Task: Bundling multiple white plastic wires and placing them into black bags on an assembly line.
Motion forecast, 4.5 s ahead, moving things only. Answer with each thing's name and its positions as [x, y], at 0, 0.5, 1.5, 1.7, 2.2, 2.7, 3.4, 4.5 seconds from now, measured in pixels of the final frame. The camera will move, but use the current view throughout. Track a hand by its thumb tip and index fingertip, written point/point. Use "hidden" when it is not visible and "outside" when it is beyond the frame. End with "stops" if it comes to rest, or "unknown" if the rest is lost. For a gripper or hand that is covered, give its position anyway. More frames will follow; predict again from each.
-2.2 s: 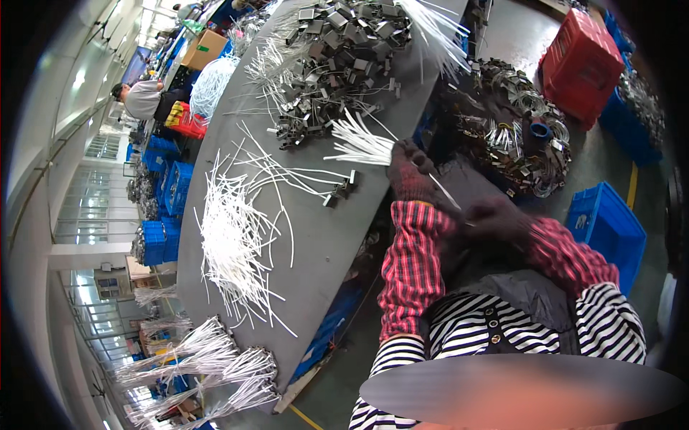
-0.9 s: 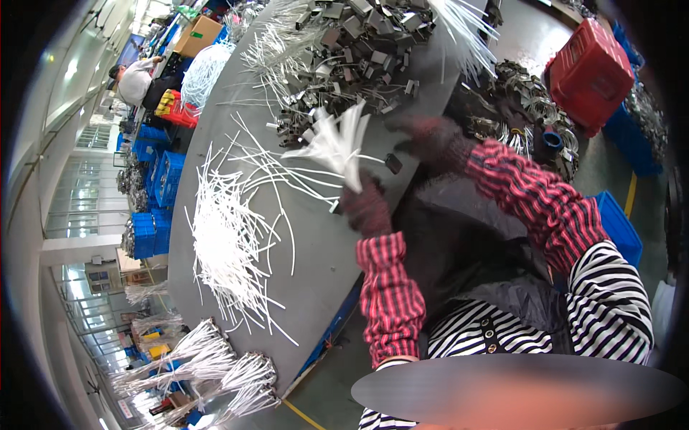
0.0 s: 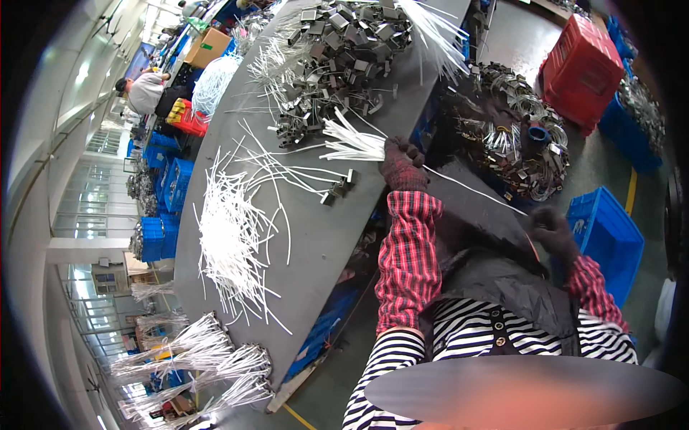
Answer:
bundle of white plastic sleeves: [364, 145] [329, 164] [305, 189] [281, 215] [288, 208] [345, 132] [346, 152] [281, 181]
thin metal strap with buckle: [465, 187] [480, 189] [315, 157] [301, 170] hidden hidden hidden hidden
thin metal strap with buckle: hidden hidden hidden hidden [368, 121] [381, 124] [486, 193] [316, 161]
left hand: [390, 138]/[398, 143] [354, 150]/[368, 144] [336, 180]/[343, 181] [309, 202]/[319, 201] [316, 197]/[320, 189] [380, 140]/[390, 146] [369, 141]/[384, 141] [314, 186]/[317, 189]
right hand: [534, 235]/[532, 221] [578, 242]/[577, 240] [375, 166]/[368, 147] [357, 159]/[348, 143] [375, 125]/[366, 121] [398, 168]/[389, 154] [580, 247]/[580, 243] [385, 125]/[376, 113]

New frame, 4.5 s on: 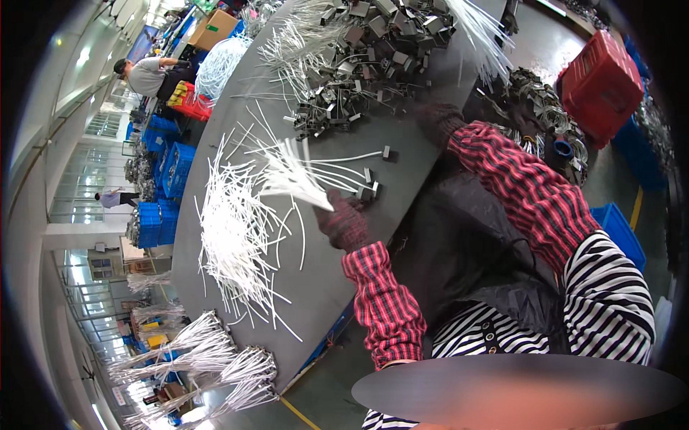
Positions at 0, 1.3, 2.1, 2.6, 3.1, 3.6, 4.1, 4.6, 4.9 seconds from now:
bundle of white plastic sleeves: [298, 180] [354, 170] [353, 144] [357, 166] [384, 152] [360, 164] [346, 148] [350, 164] [387, 157]
thin metal strap with buckle: hidden [499, 203] [332, 164] hidden hidden hidden hidden hidden hidden
thin metal strap with buckle: hidden hidden hidden [407, 124] [501, 207] [492, 205] [372, 157] hidden hidden
thin metal strap with buckle: hidden hidden hidden hidden hidden hidden hidden [399, 139] [485, 213]
left hand: [336, 188]/[339, 190] [381, 157]/[399, 154] [373, 177]/[376, 185] [399, 168]/[408, 168] [411, 146]/[423, 147] [390, 152]/[408, 150] [373, 166]/[375, 170] [387, 167]/[400, 169] [416, 154]/[428, 157]
right hand: [417, 126]/[407, 111] [581, 258]/[579, 252] [402, 162]/[394, 142] [436, 171]/[429, 156] [576, 254]/[576, 247] [572, 250]/[571, 244] [401, 158]/[391, 134] [441, 192]/[429, 184] [525, 246]/[518, 240]

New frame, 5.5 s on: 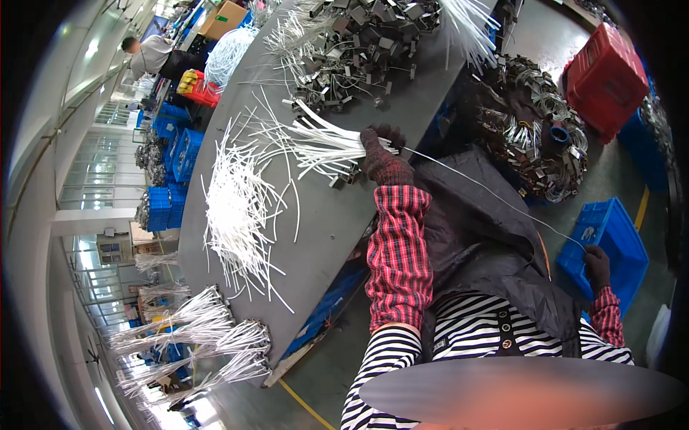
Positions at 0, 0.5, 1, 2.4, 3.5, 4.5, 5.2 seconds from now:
bundle of white plastic sleeves: [336, 143] [362, 142] [293, 151] [328, 148] [303, 152] [334, 150] [373, 144]
thin metal strap with buckle: [493, 193] [319, 127] [323, 136] hidden hidden hidden hidden
thin metal strap with buckle: hidden hidden hidden hidden hidden [496, 184] [328, 135]
left hand: [363, 130]/[378, 128] [397, 137]/[402, 140] [330, 156]/[331, 155] [358, 131]/[371, 131] [338, 156]/[343, 157] [365, 134]/[380, 132] [418, 151]/[407, 144]
right hand: [586, 257]/[585, 251] [457, 163]/[451, 145] [376, 119]/[371, 106] [583, 247]/[583, 244] [387, 106]/[381, 95] [590, 246]/[589, 241] [462, 165]/[457, 138]

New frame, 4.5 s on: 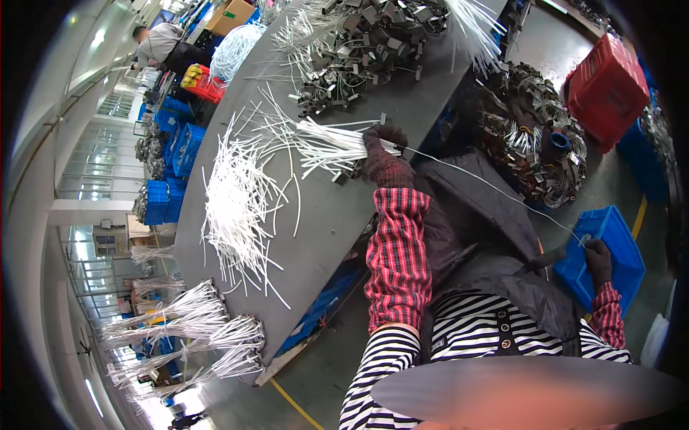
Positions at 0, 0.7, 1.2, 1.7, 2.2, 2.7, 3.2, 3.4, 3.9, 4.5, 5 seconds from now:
bundle of white plastic sleeves: [338, 145] [376, 142] [318, 154] [388, 134] [340, 139] [357, 141] [324, 130] [301, 160] [385, 124] [339, 135] [373, 137]
thin metal strap with buckle: [495, 188] [333, 130] hidden hidden hidden hidden hidden hidden hidden hidden hidden
thin metal strap with buckle: hidden hidden [402, 78] [470, 190] [501, 185] [481, 188] hidden hidden hidden hidden hidden
thin metal strap with buckle: hidden hidden hidden hidden hidden hidden hidden hidden [399, 108] [496, 184] [436, 156]
left hand: [370, 131]/[384, 130] [421, 150]/[410, 143] [350, 150]/[353, 145] [419, 135]/[431, 137] [371, 124]/[390, 126] [389, 132]/[405, 133] [353, 144]/[358, 150] [336, 151]/[344, 152] [416, 130]/[425, 136] [368, 122]/[382, 119] [411, 142]/[424, 144]
right hand: [587, 250]/[586, 246] [464, 165]/[459, 138] [429, 98]/[423, 93] [522, 233]/[519, 228] [590, 257]/[589, 253] [560, 232]/[557, 222] [383, 102]/[368, 78] [391, 87]/[386, 77] [455, 202]/[448, 194] [584, 248]/[584, 244] [522, 203]/[523, 183]

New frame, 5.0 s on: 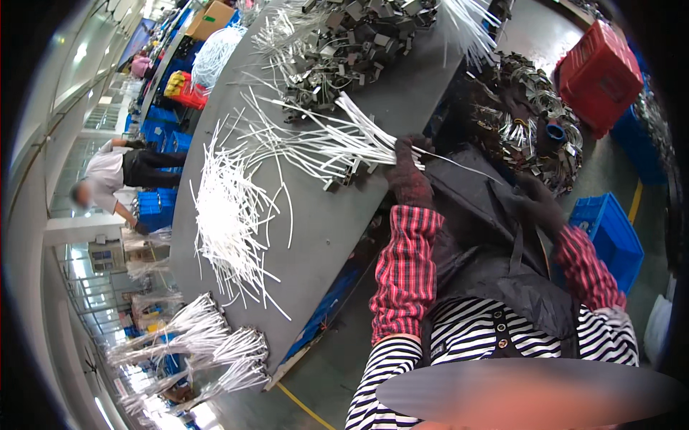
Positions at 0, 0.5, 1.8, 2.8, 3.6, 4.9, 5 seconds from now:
bundle of white plastic sleeves: [364, 141] [304, 150] [313, 165] [328, 141] [363, 137] [360, 127] [345, 135]
thin metal strap with buckle: hidden hidden hidden [490, 167] [318, 111] hidden hidden
left hand: [405, 144]/[419, 145] [335, 158]/[336, 162] [341, 157]/[353, 146] [357, 122]/[375, 117] [402, 143]/[402, 140] [393, 118]/[403, 116] [376, 120]/[392, 113]
right hand: [521, 200]/[521, 179] [377, 68]/[368, 52] [356, 53]/[348, 44] [581, 239]/[578, 238] [441, 154]/[436, 129] [579, 249]/[579, 243] [586, 252]/[586, 247]

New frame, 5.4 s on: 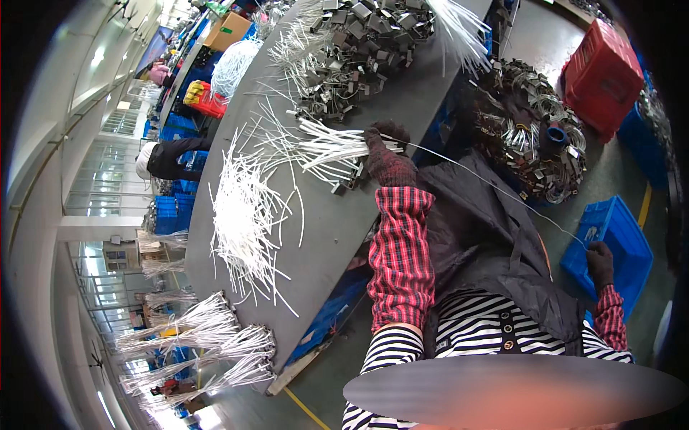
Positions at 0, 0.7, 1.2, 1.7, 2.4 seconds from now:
bundle of white plastic sleeves: [339, 147] [368, 158] [299, 186] [335, 157] [342, 147]
thin metal strap with buckle: [497, 188] [312, 133] hidden hidden hidden
thin metal strap with buckle: hidden hidden hidden [360, 123] [490, 187]
left hand: [371, 130]/[385, 125] [405, 150]/[416, 150] [326, 174]/[338, 169] [383, 144]/[382, 145] [366, 130]/[382, 126]
right hand: [587, 251]/[588, 247] [420, 160]/[416, 131] [364, 84]/[357, 71] [424, 176]/[406, 163] [588, 240]/[586, 240]

